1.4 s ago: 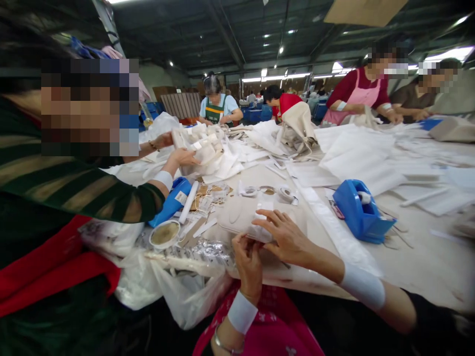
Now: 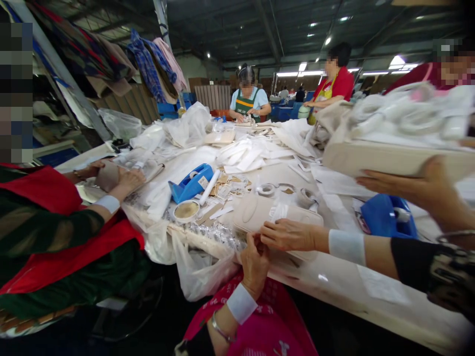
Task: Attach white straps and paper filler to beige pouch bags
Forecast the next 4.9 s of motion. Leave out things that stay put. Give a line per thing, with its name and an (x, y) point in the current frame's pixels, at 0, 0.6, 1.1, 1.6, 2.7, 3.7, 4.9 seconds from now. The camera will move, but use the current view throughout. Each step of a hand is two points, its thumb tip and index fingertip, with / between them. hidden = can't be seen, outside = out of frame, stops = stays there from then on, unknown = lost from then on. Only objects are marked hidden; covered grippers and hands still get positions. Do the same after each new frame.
beige pouch bag with wrapped straps: (275, 218) (276, 217) (279, 220) (281, 224) (278, 223) (289, 245) (318, 229)
left hand: (266, 245)/(263, 238) (268, 245)/(264, 236) (265, 245)/(264, 238) (269, 235)/(276, 232) (251, 214)/(251, 205) (307, 201)/(320, 197) (329, 208)/(332, 214)
right hand: (269, 242)/(268, 243) (275, 239)/(265, 234) (281, 245)/(270, 227) (283, 237)/(278, 216) (295, 236)/(290, 213) (325, 231)/(324, 229) (315, 229)/(329, 214)

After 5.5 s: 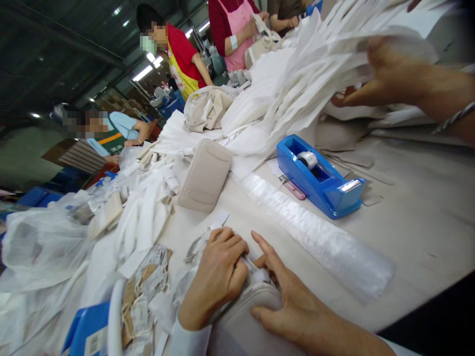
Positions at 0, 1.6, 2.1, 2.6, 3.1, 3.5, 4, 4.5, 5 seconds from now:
beige pouch bag with wrapped straps: (250, 324) hidden (242, 338) (269, 336) (266, 332) (267, 321) (267, 316) stops
white foam filler sheet: hidden (131, 231) (145, 204) (317, 280) (313, 312) (287, 285) (273, 270) (269, 269) (268, 267)
right hand: (258, 309)/(256, 235) (131, 237)/(124, 240) (146, 199)/(107, 161) (288, 248)/(261, 231) (274, 287)/(245, 273) (278, 272)/(256, 247) (289, 302)/(274, 309) (286, 301)/(265, 294) (282, 304)/(278, 296)

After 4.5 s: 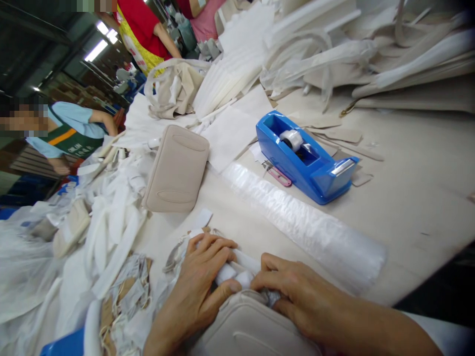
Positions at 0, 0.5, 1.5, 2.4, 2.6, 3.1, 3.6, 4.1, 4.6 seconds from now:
beige pouch bag with wrapped straps: (251, 328) (254, 332) (251, 337) (253, 339) (252, 341) (253, 339) (269, 336) (269, 348) outside
left hand: (243, 280)/(239, 272) (241, 286)/(234, 274) (243, 289)/(231, 272) (242, 293)/(230, 272) (241, 295)/(230, 272) (243, 289)/(233, 269) outside/(253, 308) outside/(256, 347) outside/(253, 349)
right hand: (276, 306)/(252, 304) (272, 311)/(266, 305) (272, 315)/(271, 321) (272, 312)/(278, 322) (268, 307)/(274, 322) (277, 308)/(264, 307) (270, 302)/(259, 304) (260, 300)/(256, 300) (262, 310)/(253, 314)

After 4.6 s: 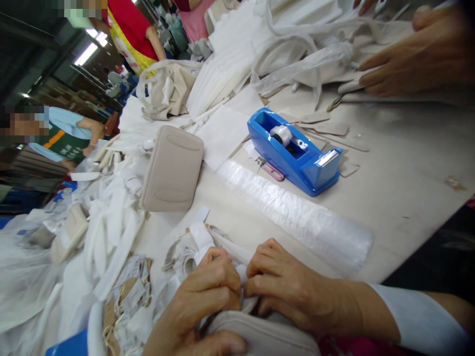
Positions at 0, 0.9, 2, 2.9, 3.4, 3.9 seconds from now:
beige pouch bag with wrapped straps: (258, 336) (265, 336) (270, 335) (247, 302) (257, 298) outside
white foam filler sheet: (245, 260) (244, 260) (292, 296) hidden hidden hidden
left hand: outside/(247, 329) outside/(241, 328) (274, 338)/(259, 286) (268, 307)/(259, 267) (278, 304)/(265, 274) (247, 324)/(251, 281)
right hand: (257, 296)/(249, 301) (260, 305)/(259, 306) (333, 304)/(301, 315) (266, 324)/(268, 324) unknown

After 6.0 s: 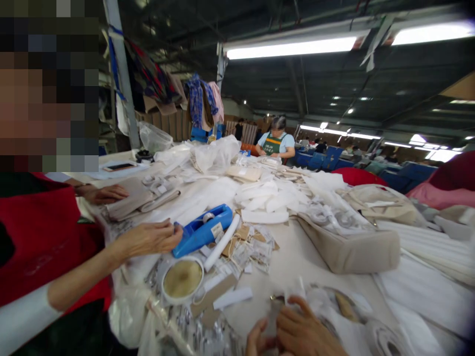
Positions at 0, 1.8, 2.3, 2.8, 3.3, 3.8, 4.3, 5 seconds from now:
beige pouch bag with wrapped straps: (301, 344) hidden (323, 306) (336, 343) outside outside outside outside
white foam filler sheet: hidden (263, 208) (266, 247) (254, 289) (251, 337) (272, 349) (271, 344) (287, 321)
left hand: (236, 299)/(241, 261) (265, 214)/(268, 211) (262, 265)/(266, 267) (237, 302)/(253, 269) (271, 317)/(282, 290) (300, 319)/(312, 294) (255, 344)/(287, 349) (287, 351)/(284, 339)

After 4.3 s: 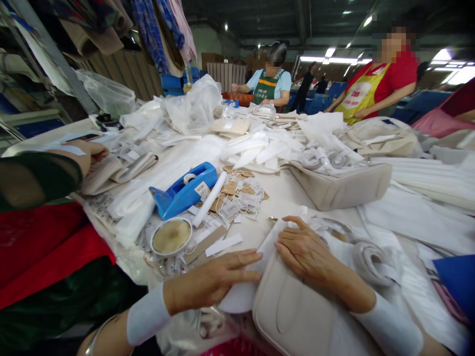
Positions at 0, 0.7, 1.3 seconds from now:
white foam filler sheet: (252, 277) (269, 257) (272, 248)
left hand: (238, 279)/(266, 278) (268, 279)/(266, 270) (273, 267)/(276, 268)
right hand: (277, 244)/(285, 259) (284, 263)/(278, 261) (279, 261)/(279, 264)

